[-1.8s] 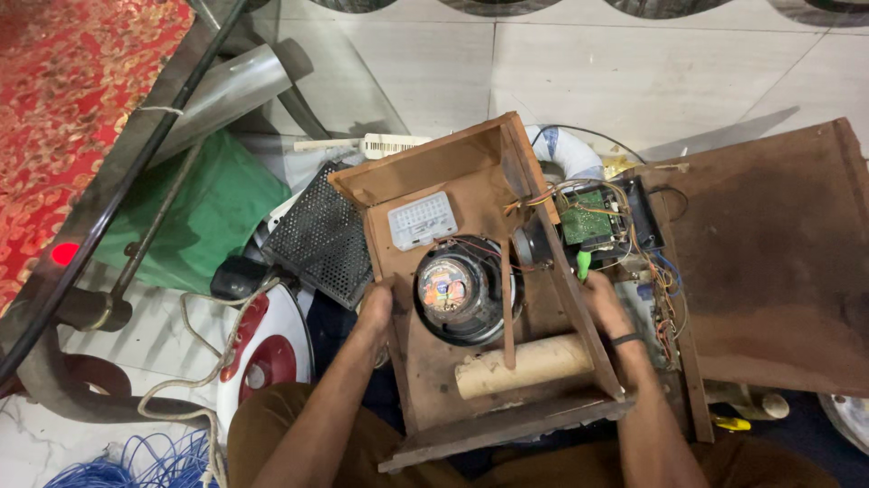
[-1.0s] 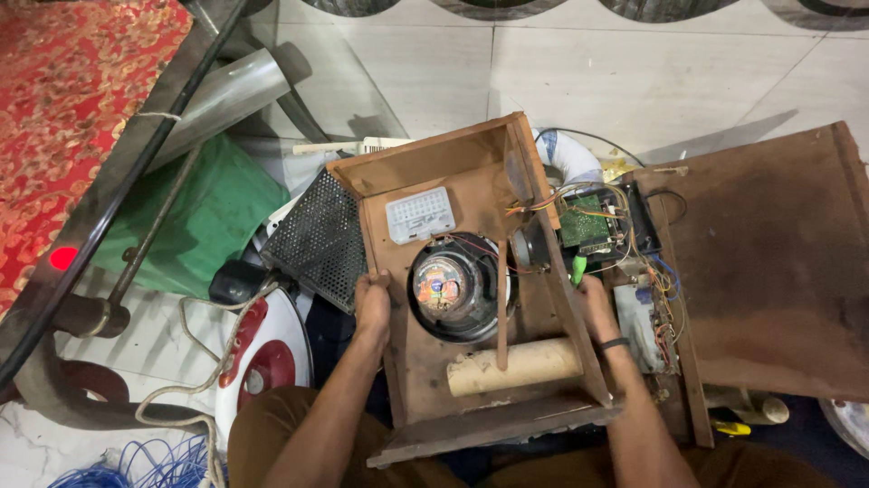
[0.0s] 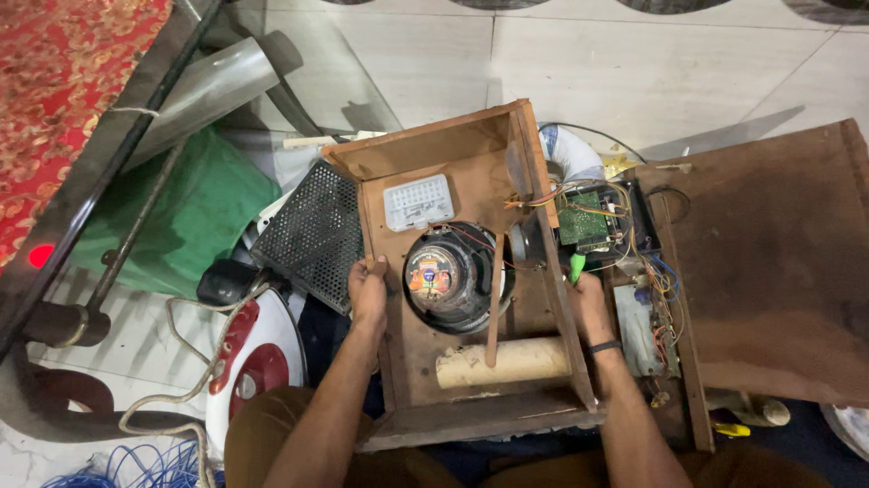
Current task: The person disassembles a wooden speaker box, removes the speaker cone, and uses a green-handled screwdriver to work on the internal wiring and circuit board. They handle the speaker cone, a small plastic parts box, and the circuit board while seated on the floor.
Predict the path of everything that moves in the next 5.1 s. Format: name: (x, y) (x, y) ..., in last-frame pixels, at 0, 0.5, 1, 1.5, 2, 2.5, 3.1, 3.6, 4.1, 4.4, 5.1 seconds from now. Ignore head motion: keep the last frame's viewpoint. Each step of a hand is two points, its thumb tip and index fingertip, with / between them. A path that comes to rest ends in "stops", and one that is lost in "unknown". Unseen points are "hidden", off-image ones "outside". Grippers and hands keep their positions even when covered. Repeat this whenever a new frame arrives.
open wooden speaker box: (464, 282) (465, 283) (468, 283) (465, 284) (466, 282) (465, 284) (464, 286) (457, 282) (460, 282) (454, 277) (437, 276)
black speaker cone with colorful label: (449, 278) (451, 276) (451, 276) (454, 277) (458, 278) (455, 278) (452, 283) (447, 280) (446, 280) (440, 281) (424, 279)
green-handled screwdriver: (576, 268) (574, 265) (574, 267) (573, 268) (576, 266) (573, 269) (586, 265) (596, 257) (601, 269) (595, 275) (574, 294)
left hand: (382, 257)/(380, 258) (382, 257)/(382, 260) (395, 262)/(385, 273) (457, 302)/(426, 235) (464, 309)/(431, 251) (462, 291)/(418, 239) (388, 270)/(382, 288) (376, 266)/(386, 280) (375, 260)/(390, 270) (370, 257)/(380, 275) (344, 253)/(358, 260)
right hand: (559, 277)/(557, 280) (559, 281)/(557, 285) (560, 279)/(561, 287) (558, 281)/(558, 285) (560, 276)/(563, 286) (560, 279)/(562, 285) (565, 256)/(568, 283) (568, 256)/(564, 264) (570, 267)/(567, 277) (565, 267)/(560, 285) (548, 291)/(525, 294)

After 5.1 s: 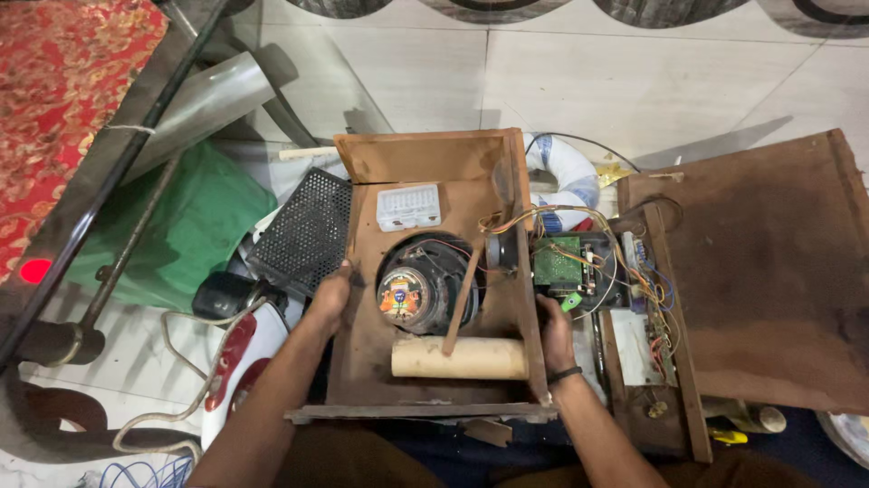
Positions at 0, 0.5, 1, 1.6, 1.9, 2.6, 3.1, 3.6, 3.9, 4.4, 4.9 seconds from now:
open wooden speaker box: (434, 285) (438, 288) (440, 289) (439, 290) (436, 290) (418, 274) stops
black speaker cone with colorful label: (422, 287) (423, 289) (423, 290) (424, 291) (423, 291) (409, 273) stops
green-handled screwdriver: (570, 302) (560, 301) (552, 301) (551, 302) (549, 307) (521, 323) (532, 293) (615, 293) (614, 306) (608, 343) (583, 352)
green circuit board on black panel: (566, 263) (566, 263) (566, 263) (566, 263) (566, 263) (566, 263) (566, 263) (573, 273) (578, 284) (588, 309) (572, 304)
left hand: (343, 261)/(358, 269) (347, 274)/(361, 283) (346, 277)/(358, 282) (348, 277)/(364, 283) (348, 271)/(360, 279) (357, 255)/(356, 247) (567, 351)/(575, 331) (532, 299)/(524, 301) (525, 293)/(505, 302) (523, 317)/(520, 318) (520, 326)/(522, 325)
right hand: (545, 299)/(522, 303) (537, 303)/(523, 301) (534, 310)/(522, 316) (533, 310)/(527, 321) (526, 312)/(524, 318) (505, 312)/(493, 332) (529, 306)/(513, 298) (597, 281)/(589, 291) (590, 298)/(588, 305) (584, 330)/(563, 340) (561, 342)/(549, 356)

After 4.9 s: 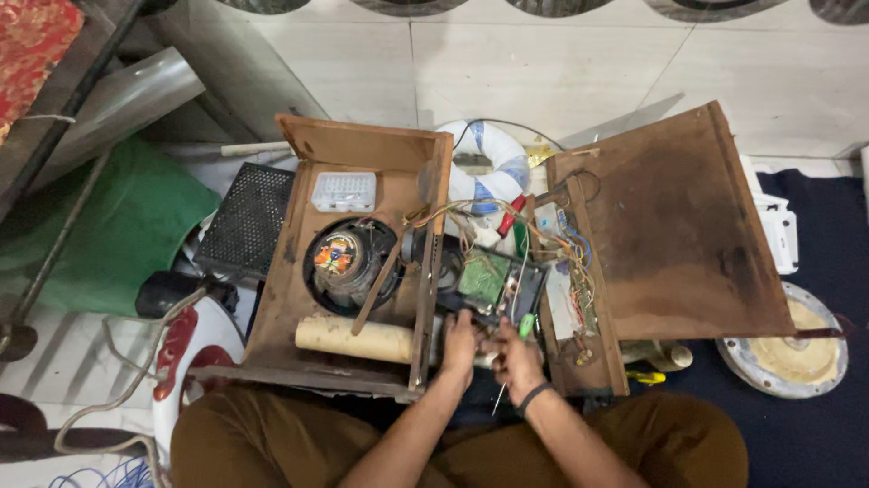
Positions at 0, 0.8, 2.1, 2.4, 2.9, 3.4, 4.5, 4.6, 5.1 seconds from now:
green-handled screwdriver: (524, 329) (543, 296) (543, 265) (537, 275) (486, 302) (492, 294) (503, 274) stops
green circuit board on black panel: (489, 279) (483, 287) (484, 296) stops
right hand: (504, 321)/(494, 336) (521, 300)/(516, 330) (513, 264)/(517, 258) (510, 268)/(510, 266) (495, 303)/(488, 287) (494, 298)/(508, 289) (482, 281)/(487, 275) (480, 281)/(486, 276) (478, 288)/(483, 281)

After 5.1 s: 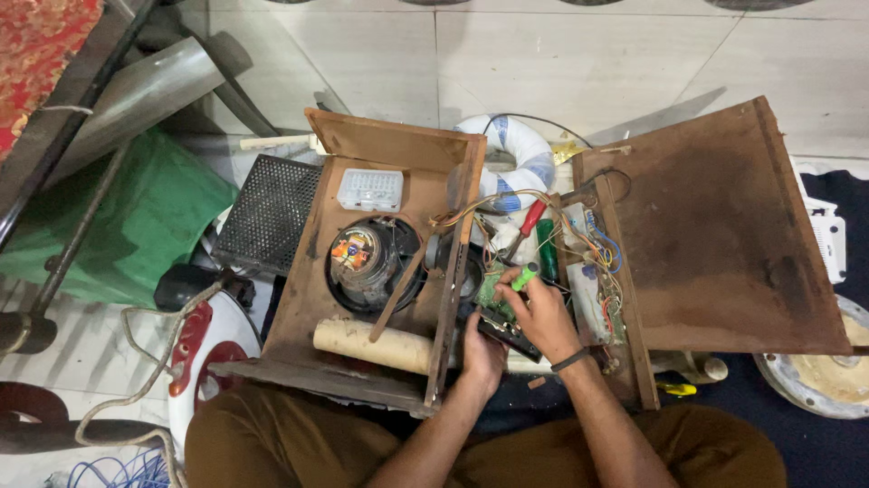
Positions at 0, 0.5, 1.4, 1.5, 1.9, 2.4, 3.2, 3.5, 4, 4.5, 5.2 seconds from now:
green-handled screwdriver: (523, 279) (510, 285) (497, 289) (500, 287) (494, 290) (492, 290) (503, 281) (495, 290) (525, 290) stops
right hand: (501, 288)/(506, 281) (491, 295)/(496, 283) (492, 303)/(487, 274) (493, 303)/(487, 273) (491, 301)/(495, 277) (493, 301)/(491, 282) (490, 290)/(504, 270) (490, 301)/(492, 278) (506, 292)/(511, 274) (498, 295)/(514, 257) (517, 289)/(507, 258)

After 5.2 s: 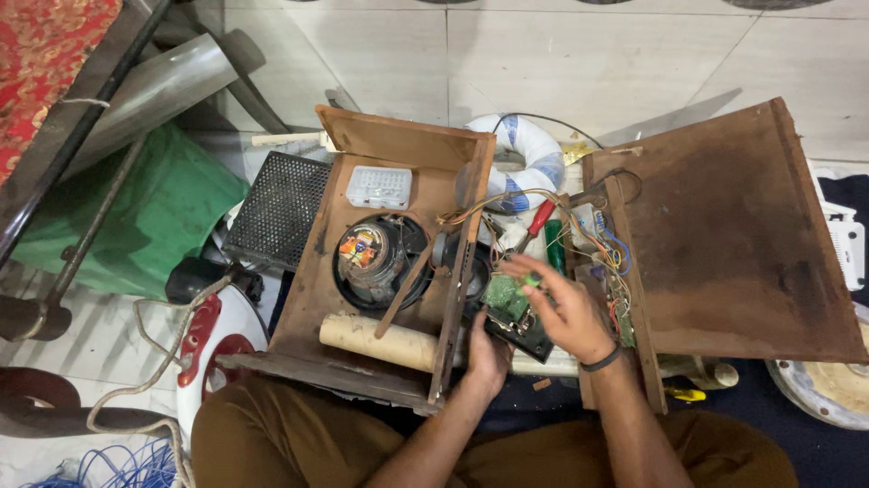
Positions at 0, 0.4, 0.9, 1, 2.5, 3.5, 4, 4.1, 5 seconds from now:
green-handled screwdriver: (531, 283) (532, 286) (520, 282) (515, 289) (533, 296) (533, 297) (517, 291) (525, 287) (515, 297)
right hand: (525, 288)/(515, 256) (512, 291)/(515, 264) (512, 292)/(510, 270) (511, 301)/(503, 278) (501, 297)/(507, 278) (504, 298)/(508, 271) (509, 297)/(498, 276) (515, 288)/(509, 271) (505, 294)/(492, 276)

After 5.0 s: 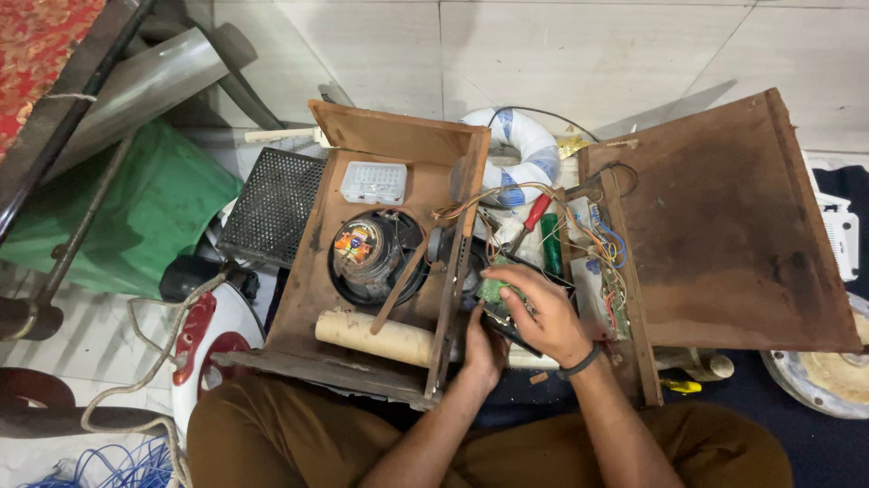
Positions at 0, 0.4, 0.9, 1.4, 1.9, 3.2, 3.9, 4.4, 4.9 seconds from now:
green-handled screwdriver: (515, 293) (515, 286) (521, 297) (514, 288) (528, 274) (533, 291) (522, 289) stops
small clear plastic parts box: (373, 183) (373, 183) (373, 183) (373, 183) (373, 183) (373, 183) (376, 185) (382, 169) (389, 150)
left hand: (480, 304)/(499, 295) (481, 305)/(501, 295) (481, 305)/(501, 297) (480, 305)/(501, 295) (480, 308)/(500, 299) (404, 212)/(403, 181) (388, 197)/(385, 166) (386, 192)/(362, 154) (396, 183)/(363, 134)
right hand: (504, 290)/(491, 272) (504, 294)/(503, 267) (496, 298)/(500, 280) (505, 297)/(498, 276) (520, 276)/(512, 254) (515, 291)/(529, 269) (503, 292)/(520, 266) stops

